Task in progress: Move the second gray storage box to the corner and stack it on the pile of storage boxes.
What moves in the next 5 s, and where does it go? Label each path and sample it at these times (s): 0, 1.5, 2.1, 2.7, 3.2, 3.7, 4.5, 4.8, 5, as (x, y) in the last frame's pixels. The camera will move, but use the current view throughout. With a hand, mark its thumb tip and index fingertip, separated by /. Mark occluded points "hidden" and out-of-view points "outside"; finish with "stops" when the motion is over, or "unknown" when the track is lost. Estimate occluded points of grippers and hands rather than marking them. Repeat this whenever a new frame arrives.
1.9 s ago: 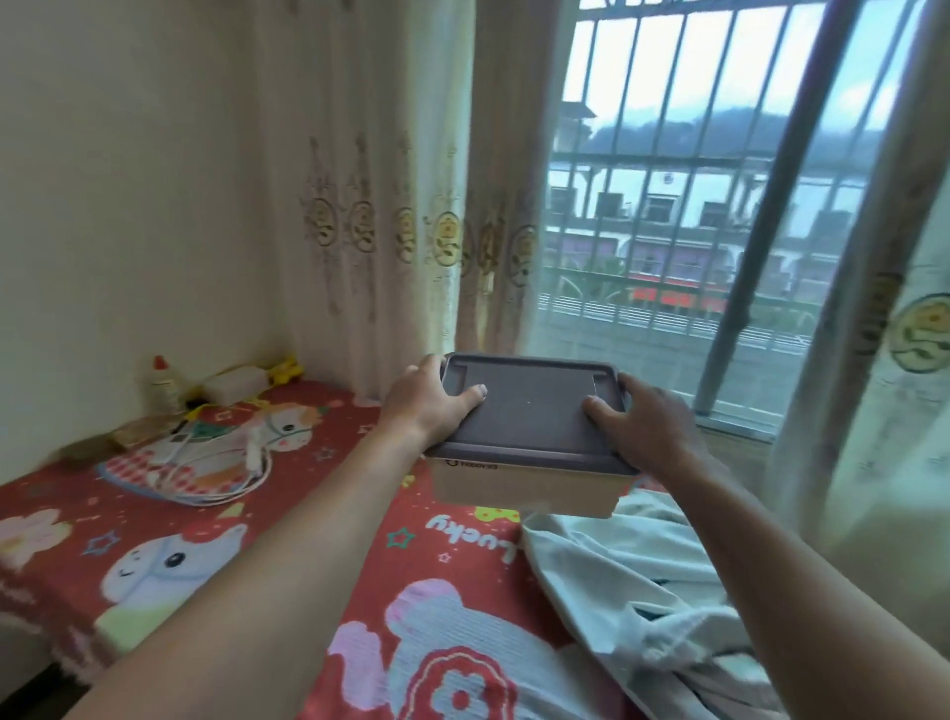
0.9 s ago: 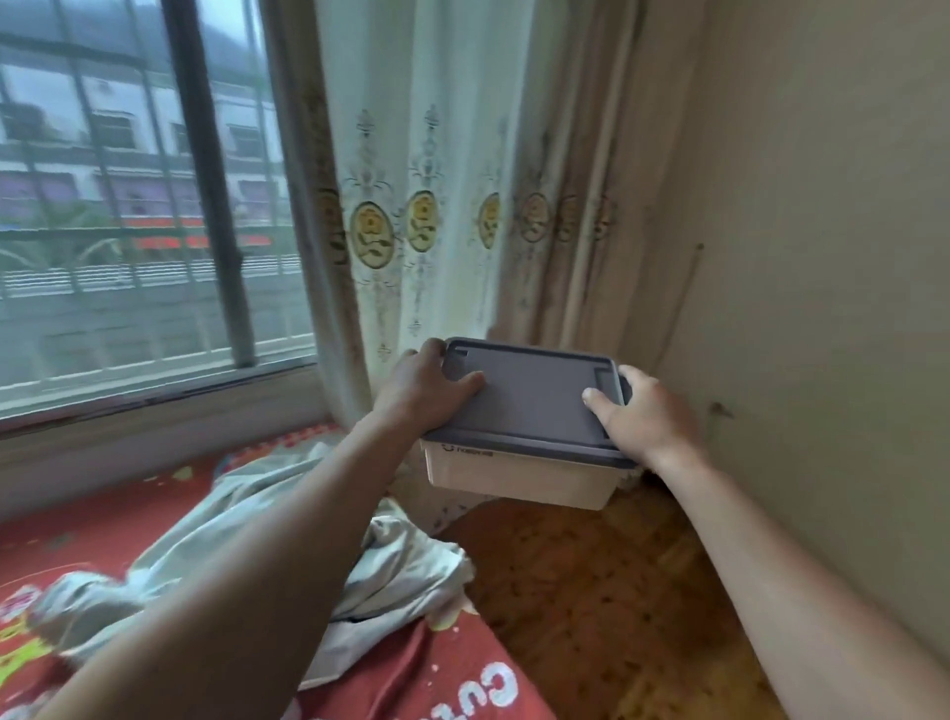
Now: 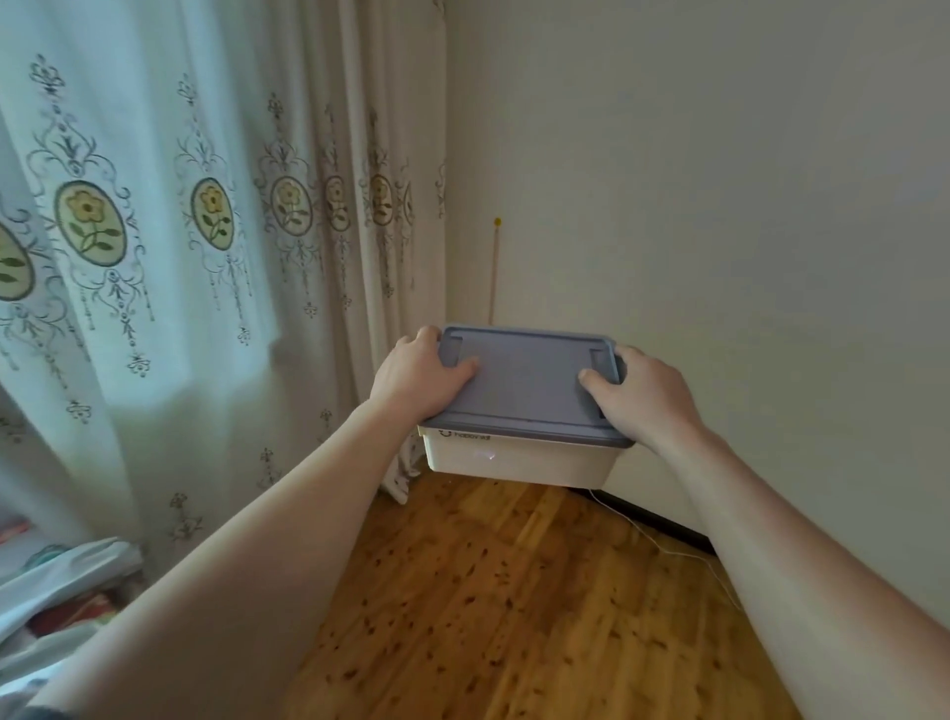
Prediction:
white storage box with gray lid and logo: (522, 404) (511, 300) (509, 285) (481, 285) (486, 295) (491, 307) (481, 353) (478, 376) (478, 390)
left hand: (476, 354)/(437, 329) (492, 286)/(470, 273) (493, 275)/(475, 266) (468, 276)/(456, 269) (473, 287)/(464, 282) (478, 298)/(471, 292) (467, 343)/(466, 338) (465, 367)/(464, 361) (464, 381)/(463, 376)
right hand: (584, 365)/(607, 349) (542, 290)/(556, 289) (534, 280)/(545, 280) (502, 281)/(514, 283) (504, 292)/(515, 293) (507, 303)/(518, 303) (496, 349)/(508, 348) (493, 373)/(504, 372) (491, 387)/(503, 385)

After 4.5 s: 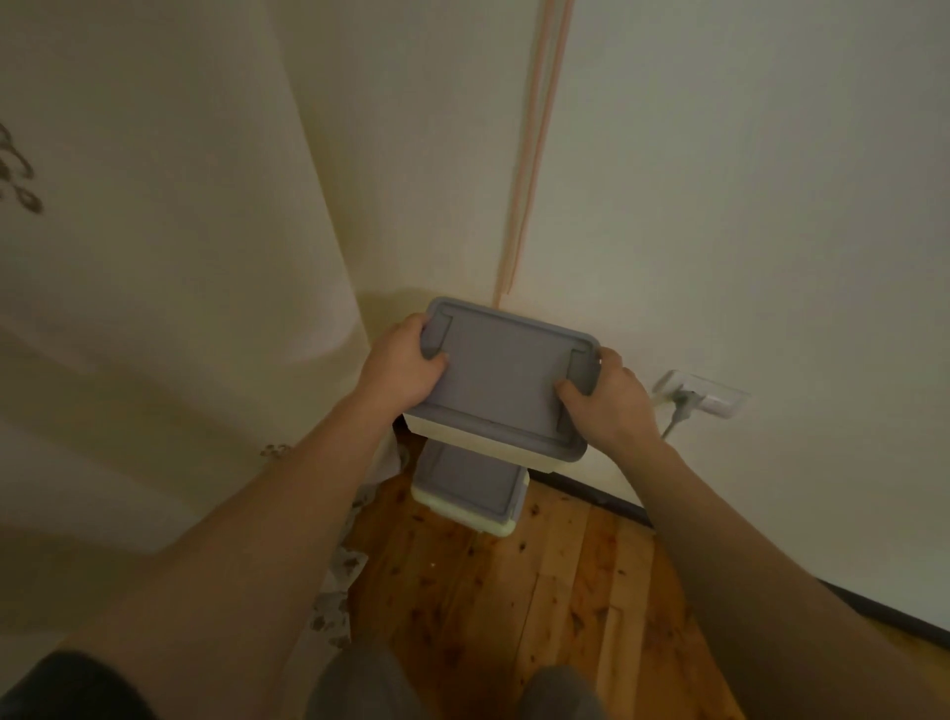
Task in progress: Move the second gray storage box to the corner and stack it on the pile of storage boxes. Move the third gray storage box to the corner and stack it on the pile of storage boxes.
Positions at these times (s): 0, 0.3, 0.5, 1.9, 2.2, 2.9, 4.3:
white storage box with gray lid and logo: (500, 383) (486, 416) (482, 433) (475, 458) (474, 458) (473, 462) (445, 433)
left hand: (445, 351)/(434, 321) (442, 390)/(432, 365) (441, 409)/(433, 387) (441, 437)/(438, 414) (440, 439)/(436, 416) (435, 438)/(425, 417) (316, 166)/(302, 160)
right hand: (560, 376)/(596, 352) (534, 413)/(563, 392) (523, 431)/(550, 411) (508, 463)/(535, 443) (507, 465)/(534, 444) (517, 460)/(537, 448) (515, 113)/(539, 141)

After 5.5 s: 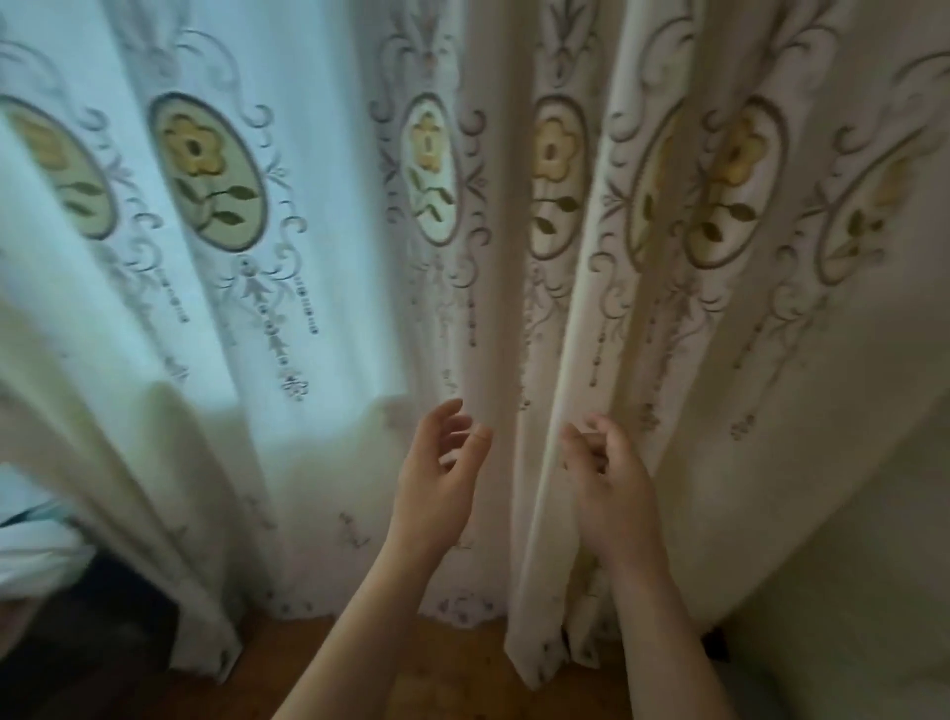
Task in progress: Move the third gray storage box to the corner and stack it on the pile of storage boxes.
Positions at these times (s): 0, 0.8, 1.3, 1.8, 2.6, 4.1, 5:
left hand: (484, 425)/(467, 399) outside unknown
right hand: (568, 426)/(580, 407) outside outside unknown

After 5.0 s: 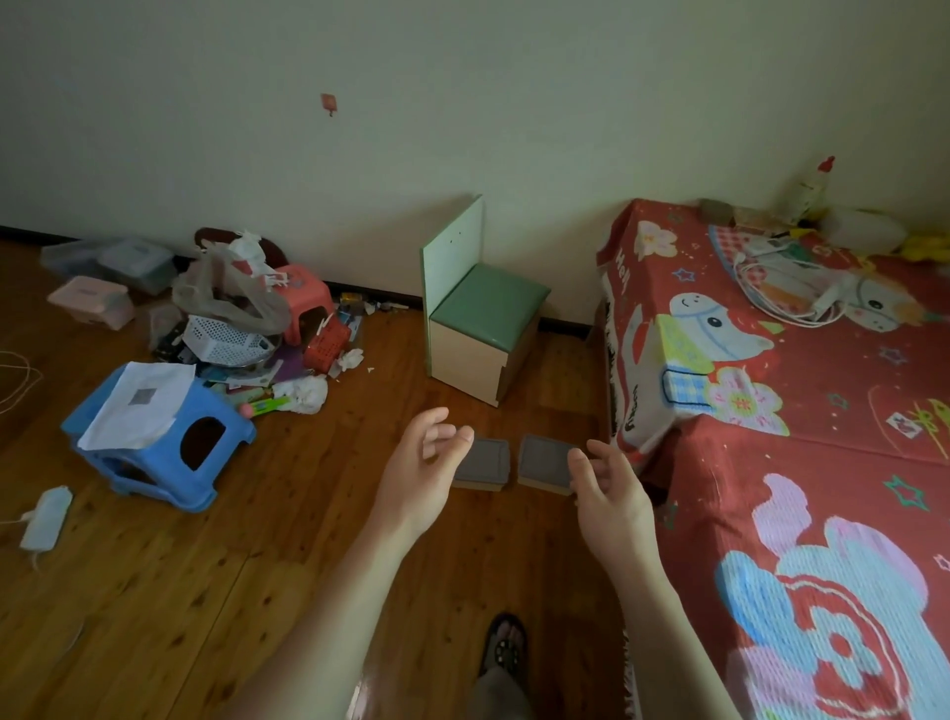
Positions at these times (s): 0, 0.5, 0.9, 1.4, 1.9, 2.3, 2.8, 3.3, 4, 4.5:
white storage box with gray lid: (481, 463) (481, 463) (481, 463) (481, 463) (481, 463) (481, 463) (478, 461) (472, 456) (484, 376) (499, 273)
left hand: (466, 425)/(450, 402) (510, 341)/(493, 333) (492, 337)/(477, 335) (468, 348)/(449, 345) (470, 400)/(448, 391) (474, 430)/(452, 420) (472, 450)/(448, 434) (464, 441)/(443, 428) (466, 357)/(445, 343) (479, 245)/(456, 231)
right hand: (578, 448)/(586, 436) (586, 358)/(590, 358) (551, 353)/(564, 352) (515, 363)/(533, 363) (503, 409)/(520, 403) (501, 437)/(518, 430) (489, 448)/(507, 437) (485, 445)/(502, 432) (505, 361)/(519, 347) (529, 251)/(547, 237)

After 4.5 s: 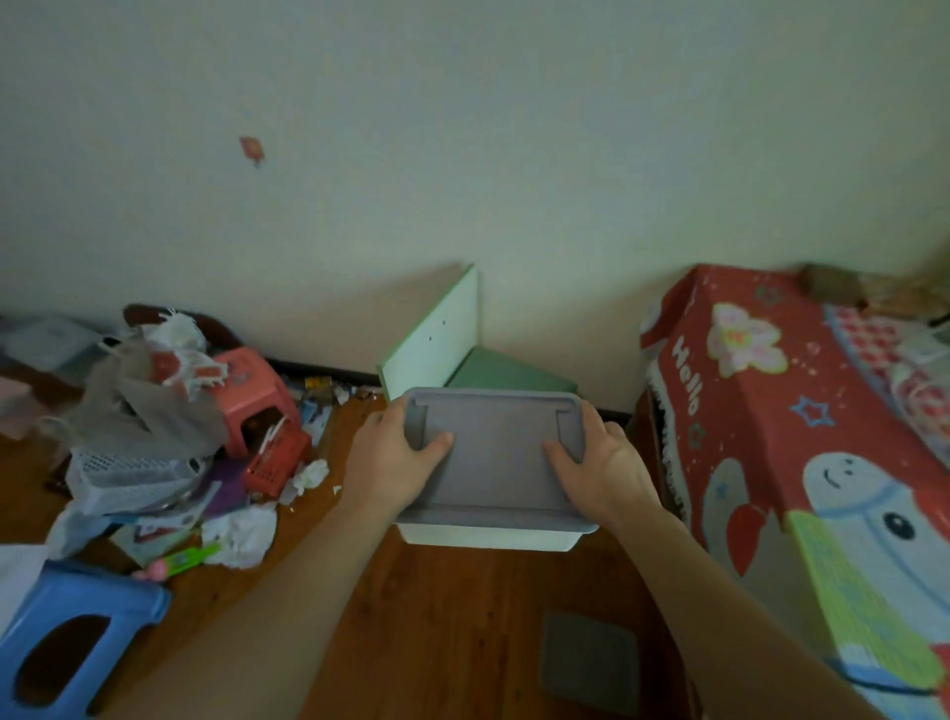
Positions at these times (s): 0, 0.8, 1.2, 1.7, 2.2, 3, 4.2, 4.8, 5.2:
white storage box with gray lid: (493, 465) (573, 129) outside outside hidden hidden hidden hidden hidden
left hand: (450, 429)/(409, 390) outside/(404, 15) outside outside unknown
right hand: (548, 435)/(582, 395) (716, 14)/(742, 41) outside outside unknown

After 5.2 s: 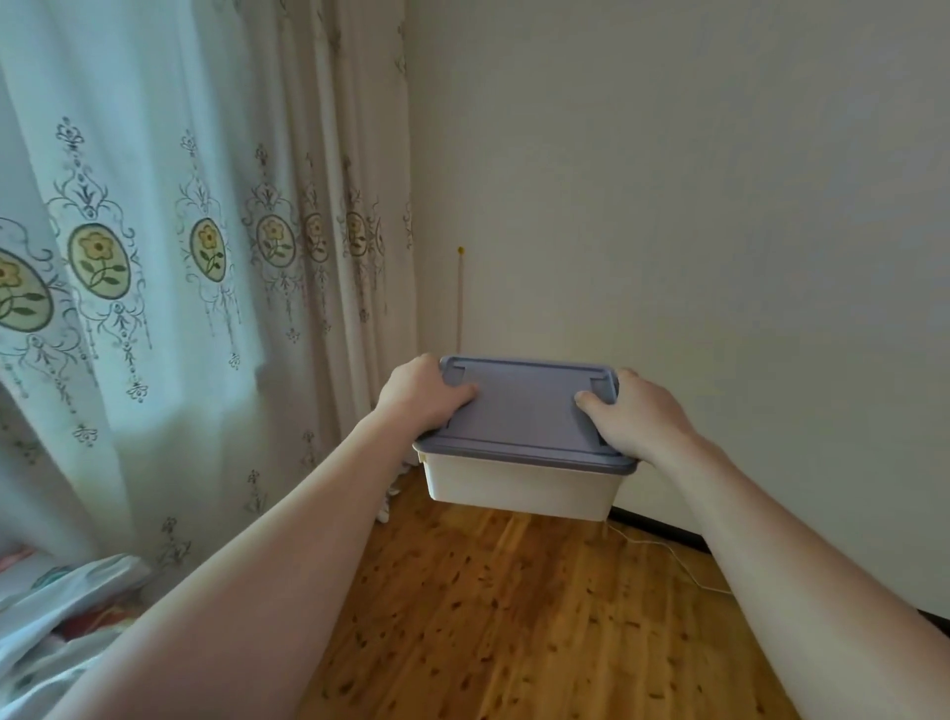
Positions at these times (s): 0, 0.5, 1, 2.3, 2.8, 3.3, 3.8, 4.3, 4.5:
white storage box with gray lid: (525, 434) (552, 390) (509, 348) (486, 299) (465, 300) (451, 302) (453, 315) (456, 328) (454, 336)
left hand: (474, 380)/(442, 377) (511, 346)/(479, 344) (480, 318)/(459, 323) (468, 280)/(454, 282) (449, 286)/(438, 284) (435, 291)/(427, 289) (439, 307)/(432, 304) (443, 319)/(440, 316) (441, 327)/(438, 324)
right hand: (579, 385)/(609, 372) (593, 350)/(616, 345) (541, 319)/(561, 316) (508, 283)/(520, 283) (486, 285)/(496, 283) (469, 290)/(480, 289) (470, 305)/(479, 305) (472, 321)/(483, 319) (470, 331)/(481, 330)

